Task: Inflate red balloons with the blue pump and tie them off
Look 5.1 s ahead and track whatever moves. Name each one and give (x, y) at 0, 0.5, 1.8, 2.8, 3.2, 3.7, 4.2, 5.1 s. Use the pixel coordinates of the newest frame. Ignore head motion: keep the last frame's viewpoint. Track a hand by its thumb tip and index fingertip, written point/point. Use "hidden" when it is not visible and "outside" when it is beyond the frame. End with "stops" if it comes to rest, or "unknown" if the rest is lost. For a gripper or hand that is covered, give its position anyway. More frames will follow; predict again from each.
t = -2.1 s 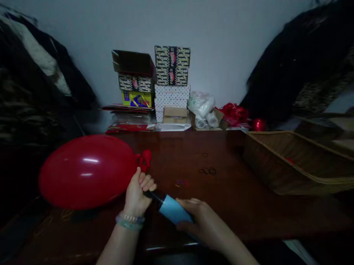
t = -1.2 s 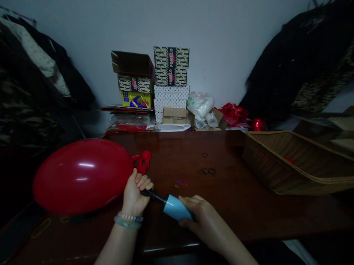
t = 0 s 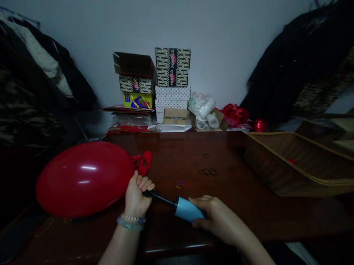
inflated red balloon: (86, 179) (99, 171) (92, 174) (78, 179) (93, 172) (80, 176) (70, 183) (85, 176)
blue hand pump: (190, 211) (180, 210) (175, 214) (181, 212) (174, 214) (180, 215) (186, 209) (175, 215)
left hand: (141, 171)/(137, 185) (148, 171)/(145, 187) (145, 173)/(141, 188) (138, 170)/(133, 184) (144, 172)/(139, 188) (138, 170)/(133, 185) (134, 169)/(129, 182) (143, 171)/(138, 186)
right hand: (195, 225)/(185, 203) (182, 224)/(176, 202) (176, 229)/(172, 213) (183, 225)/(177, 205) (175, 230)/(171, 216) (181, 230)/(176, 209) (189, 222)/(182, 200) (176, 230)/(171, 216)

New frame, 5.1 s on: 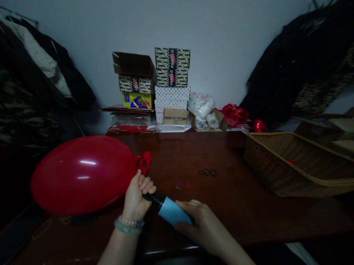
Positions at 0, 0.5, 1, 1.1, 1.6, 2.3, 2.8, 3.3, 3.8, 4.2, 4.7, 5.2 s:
inflated red balloon: (84, 175) (71, 177) (88, 169) (87, 170) (72, 174) (78, 179) (85, 176) (74, 177) (91, 174) (94, 178) (90, 177) (93, 177)
blue hand pump: (176, 214) (186, 214) (176, 215) (176, 214) (183, 214) (182, 211) (178, 213) (186, 214) (180, 212) (180, 214) stops
left hand: (144, 170)/(139, 186) (137, 170)/(131, 182) (147, 172)/(142, 188) (146, 172)/(143, 187) (137, 168)/(132, 183) (143, 169)/(140, 184) (145, 170)/(141, 186) (138, 169)/(133, 183) (147, 172)/(144, 186) (149, 173)/(147, 186) (146, 170)/(142, 185) (147, 172)/(144, 186)
right hand: (178, 229)/(172, 216) (189, 226)/(183, 215) (177, 228)/(172, 215) (176, 227)/(171, 212) (185, 227)/(180, 214) (184, 221)/(178, 209) (180, 225)/(175, 215) (189, 223)/(183, 213) (183, 221)/(177, 213) (182, 224)/(176, 212) (181, 228)/(174, 205) (181, 228)/(174, 207)

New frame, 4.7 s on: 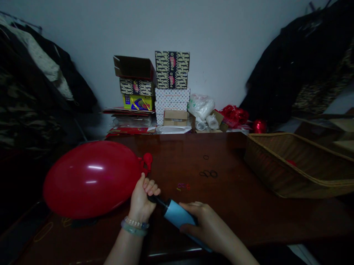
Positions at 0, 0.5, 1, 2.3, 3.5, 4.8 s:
inflated red balloon: (92, 180) (96, 179) (96, 178) (93, 178) (73, 181) (76, 177)
blue hand pump: (181, 218) (182, 218) (181, 218) (183, 212) (184, 212) (190, 213)
left hand: (147, 173)/(143, 188) (148, 174)/(145, 188) (148, 174)/(145, 188) (145, 173)/(148, 185) (139, 170)/(138, 186) (138, 172)/(133, 187)
right hand: (182, 231)/(175, 208) (183, 231)/(175, 209) (182, 230)/(175, 209) (185, 225)/(178, 203) (187, 225)/(179, 202) (194, 222)/(184, 202)

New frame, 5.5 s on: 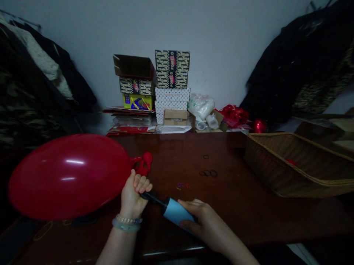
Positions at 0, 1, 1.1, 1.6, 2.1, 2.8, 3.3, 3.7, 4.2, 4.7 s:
inflated red balloon: (70, 177) (76, 178) (71, 176) (69, 181) (76, 173) (87, 169) (69, 172) (24, 191) (39, 172) (59, 171)
blue hand pump: (179, 214) (178, 216) (182, 216) (185, 212) (172, 223) (175, 219) (163, 227) (156, 253) (248, 242) (280, 190)
left hand: (138, 170)/(134, 187) (140, 171)/(137, 188) (135, 170)/(132, 186) (136, 170)/(132, 185) (136, 171)/(132, 187) (141, 170)/(137, 187) (137, 169)/(135, 188) (113, 172)/(113, 191) (126, 177)/(121, 200) (138, 180)/(135, 204)
right hand: (182, 226)/(174, 204) (181, 225)/(173, 204) (184, 225)/(176, 206) (186, 222)/(178, 202) (175, 231)/(170, 213) (177, 228)/(171, 213) (170, 230)/(165, 208) (170, 250)/(163, 226) (248, 228)/(242, 206) (275, 184)/(273, 172)

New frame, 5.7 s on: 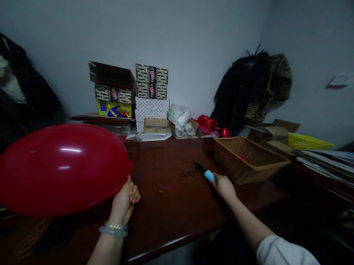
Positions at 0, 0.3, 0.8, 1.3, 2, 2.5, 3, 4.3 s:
inflated red balloon: (64, 169) (61, 170) (75, 160) (140, 153) (156, 148) (149, 152) (127, 151) (111, 201)
blue hand pump: (211, 177) (212, 177) (215, 186) stops
left hand: (132, 176)/(130, 194) (131, 176)/(129, 195) (141, 179)/(137, 198) (152, 196)/(153, 204) (143, 184)/(142, 202) (115, 179)/(113, 200) (114, 194)/(109, 208) (86, 213)/(88, 215)
right hand: (212, 180)/(213, 174) (211, 181)/(213, 174) (182, 190)/(181, 182) (138, 204)/(141, 187) (146, 180)/(143, 199) (168, 178)/(167, 178) (171, 170)/(181, 143) (143, 211)/(152, 193)

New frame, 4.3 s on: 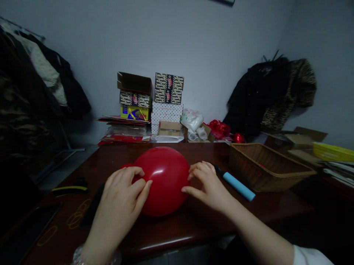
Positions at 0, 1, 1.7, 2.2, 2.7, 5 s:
inflated red balloon: (160, 181) (152, 225) (155, 225) (161, 219) (167, 165) (159, 204)
left hand: (148, 185)/(146, 189) (144, 191)/(144, 196) (149, 194)/(150, 192) (145, 186)/(146, 183) (123, 170)/(124, 168) (137, 180)/(140, 175)
right hand: (184, 192)/(188, 179) (143, 206)/(142, 191) (153, 194)/(153, 195) (162, 187)/(163, 169) (206, 156)/(190, 159) (189, 180)/(189, 178)

